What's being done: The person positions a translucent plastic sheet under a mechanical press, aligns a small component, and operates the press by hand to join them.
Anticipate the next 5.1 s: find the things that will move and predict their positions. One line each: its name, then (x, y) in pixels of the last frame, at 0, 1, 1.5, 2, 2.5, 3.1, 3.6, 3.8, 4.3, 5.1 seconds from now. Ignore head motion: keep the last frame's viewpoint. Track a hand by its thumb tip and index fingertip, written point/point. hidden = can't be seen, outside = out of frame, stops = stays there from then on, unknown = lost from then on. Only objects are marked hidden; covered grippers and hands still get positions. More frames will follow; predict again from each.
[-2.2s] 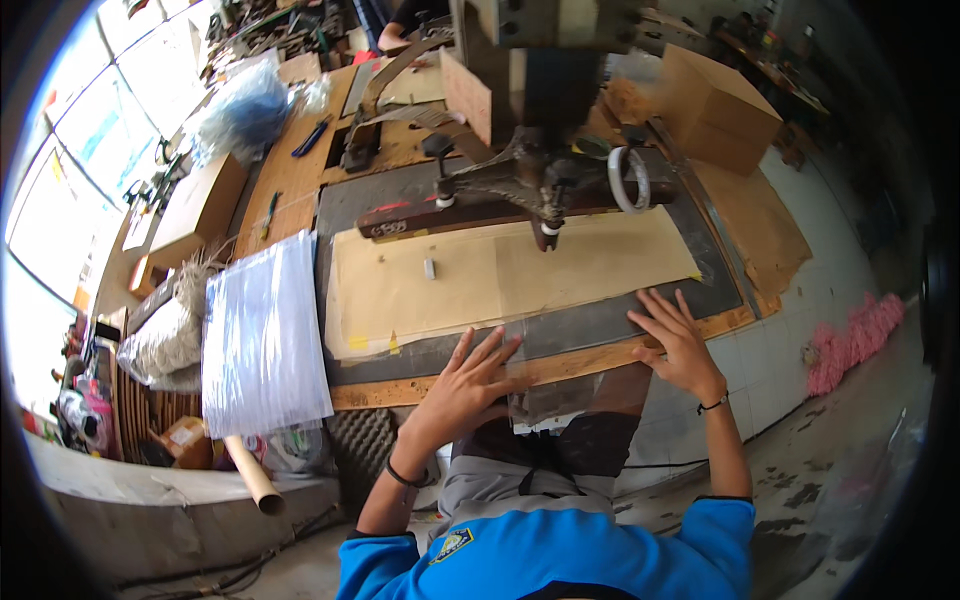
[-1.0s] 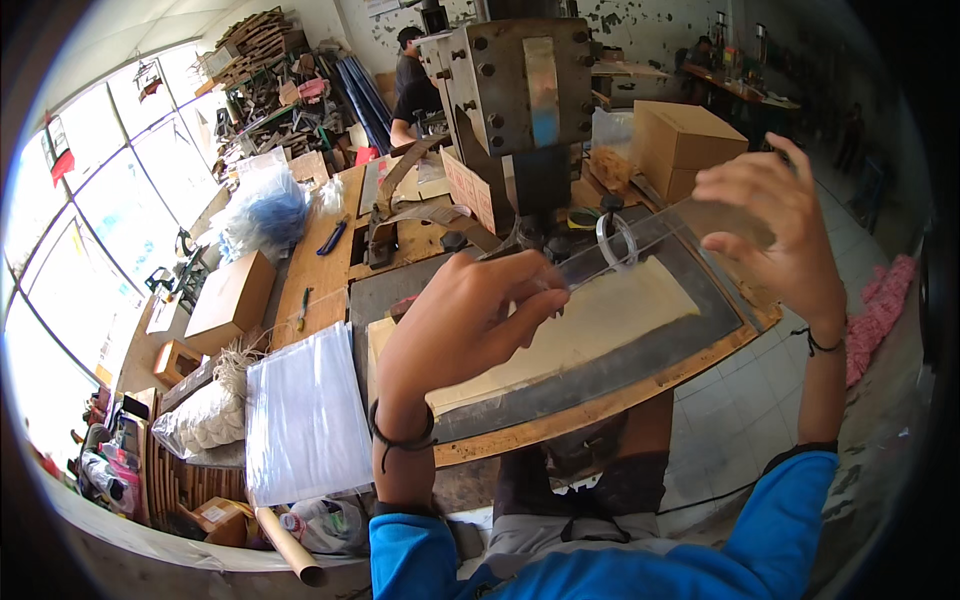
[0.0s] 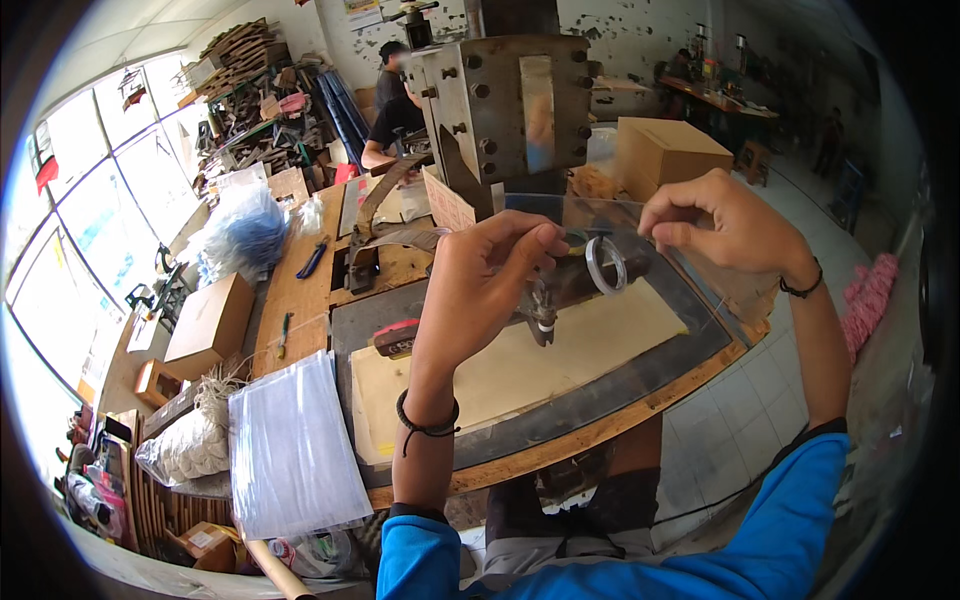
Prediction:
clear plastic sheet: (607, 262) (550, 251) (684, 236) (801, 252) (854, 442) (892, 431) (892, 431) (892, 431) hidden hidden
left hand: (548, 227)/(555, 231) (428, 187)/(439, 205) (461, 206)/(479, 223) (649, 300)/(654, 303) (662, 381)/(661, 376) (389, 425)/(396, 409) (264, 463)/(244, 435) (282, 474)/(260, 450) (352, 481)/(299, 452) (366, 473)/(343, 445)
right hand: (657, 238)/(649, 234) (680, 239)/(675, 228) (720, 254)/(716, 241) (759, 306)/(757, 291) (824, 432)/(822, 429) (766, 465)/(766, 462) (657, 530)/(659, 521) (607, 545)/(609, 531) (641, 508)/(639, 505) (640, 489)/(637, 489)

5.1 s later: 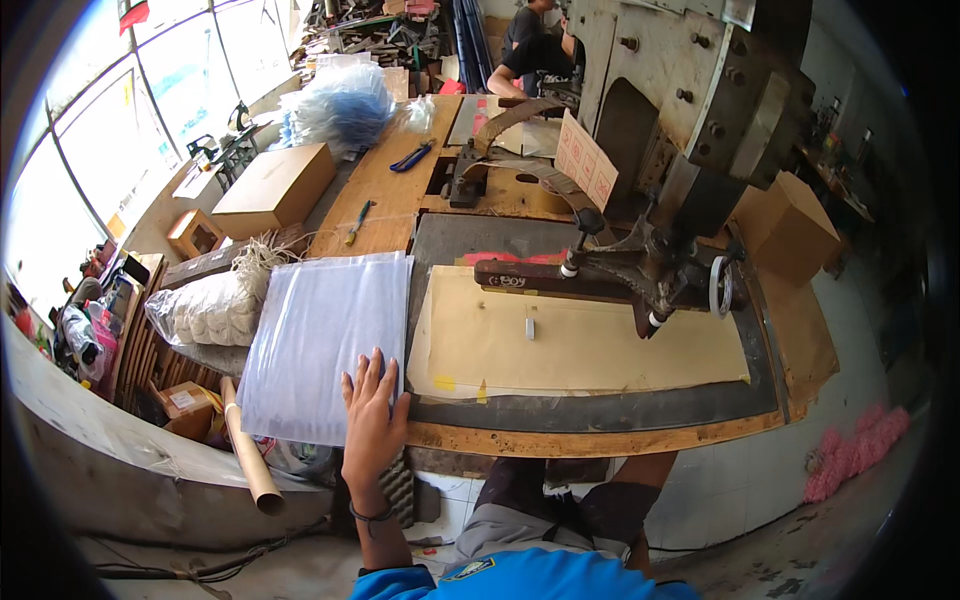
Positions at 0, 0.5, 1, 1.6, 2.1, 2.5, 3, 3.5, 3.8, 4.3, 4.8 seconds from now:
left hand: (405, 397)/(391, 359) (419, 295)/(390, 259) (412, 268)/(403, 252) (410, 272)/(400, 259) (409, 268)/(401, 261) (406, 261)/(397, 257) (410, 260)/(399, 258) (401, 265)/(396, 260) (403, 267)/(402, 259) (399, 271)/(401, 261) (382, 248)/(383, 245)
right hand: (622, 506)/(619, 504) (623, 497)/(619, 498) (622, 505)/(617, 506) (623, 521)/(617, 521) (744, 456)/(742, 446) (627, 417)/(626, 414) (628, 416)/(628, 413) (441, 325)/(437, 313) (405, 274)/(409, 253) (400, 280)/(406, 254) (392, 276)/(403, 260)

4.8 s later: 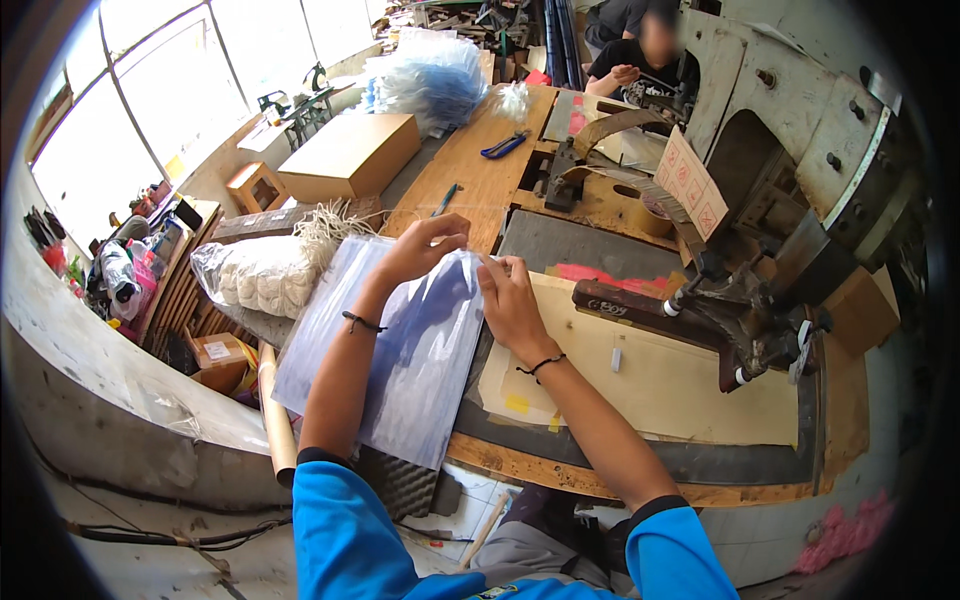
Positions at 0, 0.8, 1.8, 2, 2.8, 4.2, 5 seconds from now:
clear plastic sheet: (384, 345) (384, 327) (565, 439) (615, 444) (689, 500) (667, 451) (661, 445)
left hand: (466, 241)/(467, 238) (343, 178)/(354, 177) (671, 300)/(658, 287) (687, 386)/(678, 371) (698, 474)/(720, 451) (665, 406)/(644, 344) (654, 369)/(635, 323)
right hand: (473, 273)/(485, 257) (477, 280)/(468, 278) (617, 385)/(563, 363) (704, 486)/(692, 474) (723, 489)/(726, 475) (689, 397)/(698, 363) (708, 387)/(720, 351)

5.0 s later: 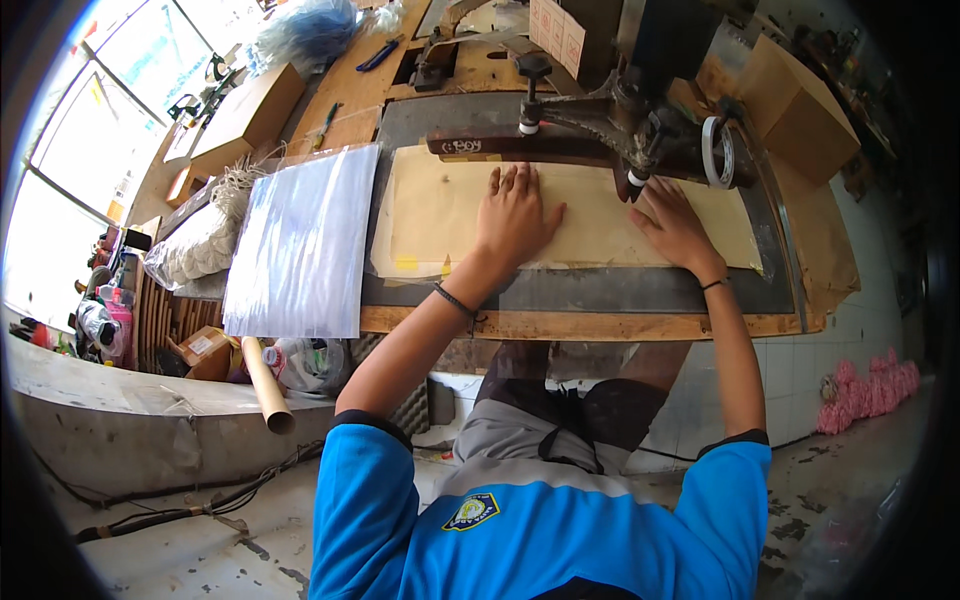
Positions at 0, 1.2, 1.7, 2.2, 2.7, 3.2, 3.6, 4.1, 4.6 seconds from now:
left hand: (561, 206)/(528, 166) (517, 239)/(495, 194) (505, 230)/(494, 189) (510, 234)/(508, 199) (516, 238)/(511, 202) (527, 277)/(511, 232) (551, 235)/(539, 194) (576, 204)/(548, 160) (570, 201)/(542, 158)
right hand: (631, 214)/(637, 177) (662, 232)/(671, 202) (667, 227)/(668, 202) (668, 224)/(669, 200) (670, 219)/(668, 198) (611, 224)/(610, 184) (571, 201)/(579, 163) stops

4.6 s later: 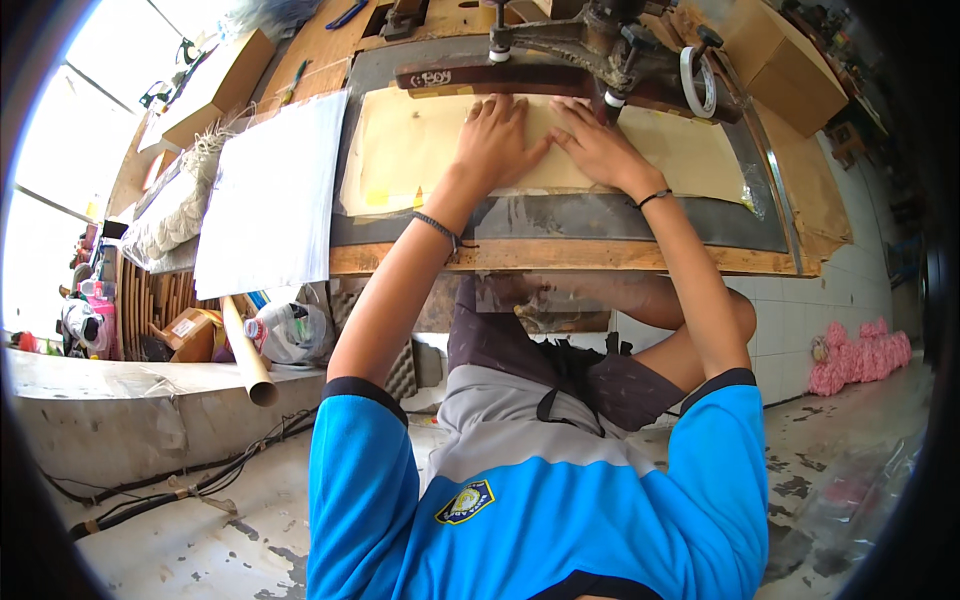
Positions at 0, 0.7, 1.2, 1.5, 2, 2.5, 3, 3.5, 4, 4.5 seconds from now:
left hand: (549, 135)/(518, 96) (544, 141)/(504, 95) (544, 146)/(505, 99) (537, 144)/(505, 105) (513, 143)/(493, 101) (510, 145)/(490, 104) (520, 145)/(498, 102) (515, 142)/(496, 99) stops
right hand: (552, 133)/(554, 103) (556, 132)/(569, 103) (614, 148)/(618, 115) (635, 153)/(640, 120) unknown

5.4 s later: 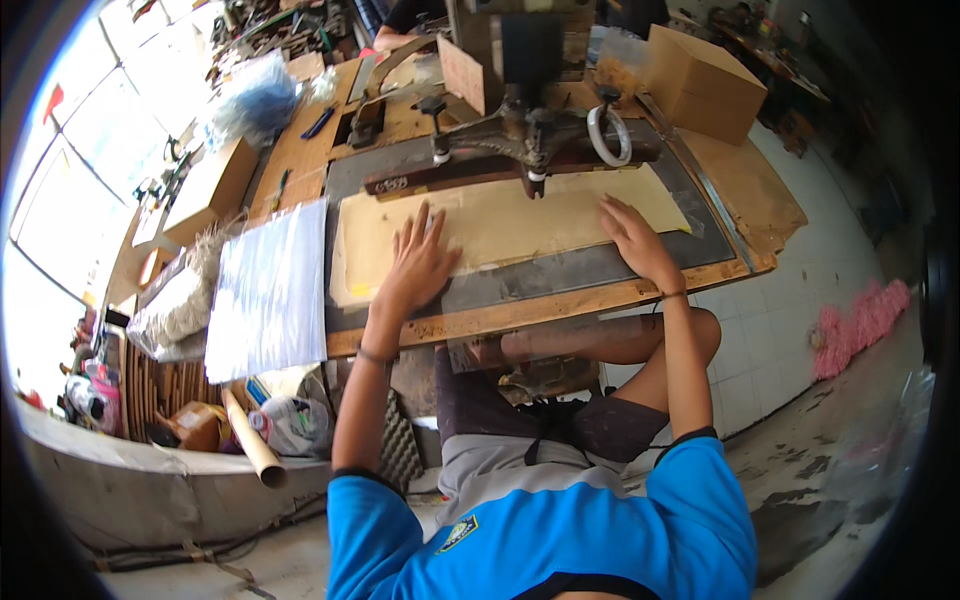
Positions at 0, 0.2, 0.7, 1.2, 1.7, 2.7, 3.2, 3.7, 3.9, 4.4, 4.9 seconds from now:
left hand: (454, 252)/(438, 215) (440, 287)/(427, 253) (442, 287)/(438, 266) (444, 292)/(438, 275) (439, 295)/(434, 281) (428, 298)/(411, 269) (426, 295)/(410, 267) (431, 299)/(415, 272) (430, 297)/(413, 272) (440, 298)/(432, 273) (441, 294)/(435, 272)
right hand: (603, 222)/(602, 203) (624, 249)/(620, 235) (628, 251)/(625, 242) (635, 257)/(632, 253) (635, 255)/(633, 254) (627, 265)/(626, 259) (623, 260)/(623, 253) stops

